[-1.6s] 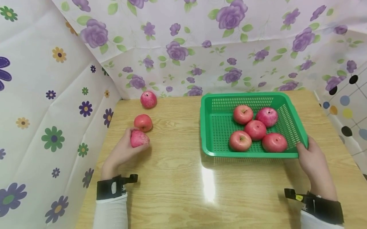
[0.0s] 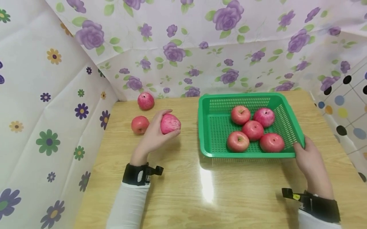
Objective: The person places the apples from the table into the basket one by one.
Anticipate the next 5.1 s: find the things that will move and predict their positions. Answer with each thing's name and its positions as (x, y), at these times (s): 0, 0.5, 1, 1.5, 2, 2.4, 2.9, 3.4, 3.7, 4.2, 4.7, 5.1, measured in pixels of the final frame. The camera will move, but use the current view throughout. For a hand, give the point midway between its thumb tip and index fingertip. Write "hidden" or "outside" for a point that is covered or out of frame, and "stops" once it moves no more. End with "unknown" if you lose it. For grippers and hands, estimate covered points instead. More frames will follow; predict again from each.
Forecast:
pinkish-red streaked apple: (170, 125) (185, 122) (202, 121) (221, 115) (229, 119) (228, 125) stops
left hand: (174, 120) (189, 118) (206, 118) (223, 114) (230, 119) (227, 125) (228, 125) (229, 125) (228, 125) (229, 123) (227, 119) (226, 120)

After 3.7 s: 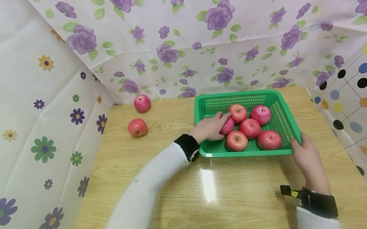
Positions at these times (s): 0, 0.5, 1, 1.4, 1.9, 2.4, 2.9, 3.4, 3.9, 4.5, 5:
orange-red apple: (138, 128) (138, 128) (138, 128) (138, 128) (138, 128) (138, 128) (138, 128) (138, 124) (136, 120) stops
left hand: (225, 124) (225, 123) (224, 118) (223, 119) (213, 109) (163, 112) (138, 116) (143, 120) (141, 116) (139, 119) (138, 119)

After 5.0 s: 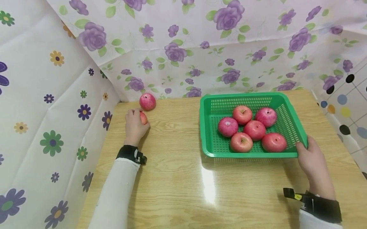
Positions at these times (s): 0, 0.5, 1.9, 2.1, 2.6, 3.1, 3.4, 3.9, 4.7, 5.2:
orange-red apple: (140, 119) (143, 119) (150, 117) (157, 115) (177, 114) (195, 114) (213, 123) (224, 135) (224, 143) (224, 144)
left hand: (143, 117) (145, 117) (155, 114) (162, 111) (181, 110) (200, 112) (218, 121) (230, 137) (228, 145) (226, 141)

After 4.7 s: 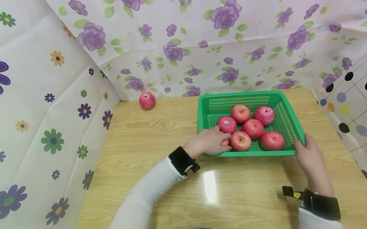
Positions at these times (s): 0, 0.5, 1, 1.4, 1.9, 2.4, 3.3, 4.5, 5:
left hand: (226, 144) (224, 140) (224, 140) (224, 139) (224, 134) (196, 104) (151, 99) (154, 106) (154, 106)

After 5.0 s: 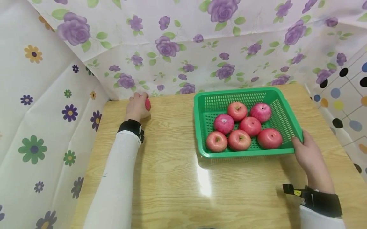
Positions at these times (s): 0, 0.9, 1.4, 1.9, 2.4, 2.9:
pinkish-red apple: (144, 104) (157, 102) (176, 94) (197, 98) (213, 108) (214, 111)
left hand: (147, 105) (159, 102) (178, 94) (200, 98) (214, 109) (213, 113)

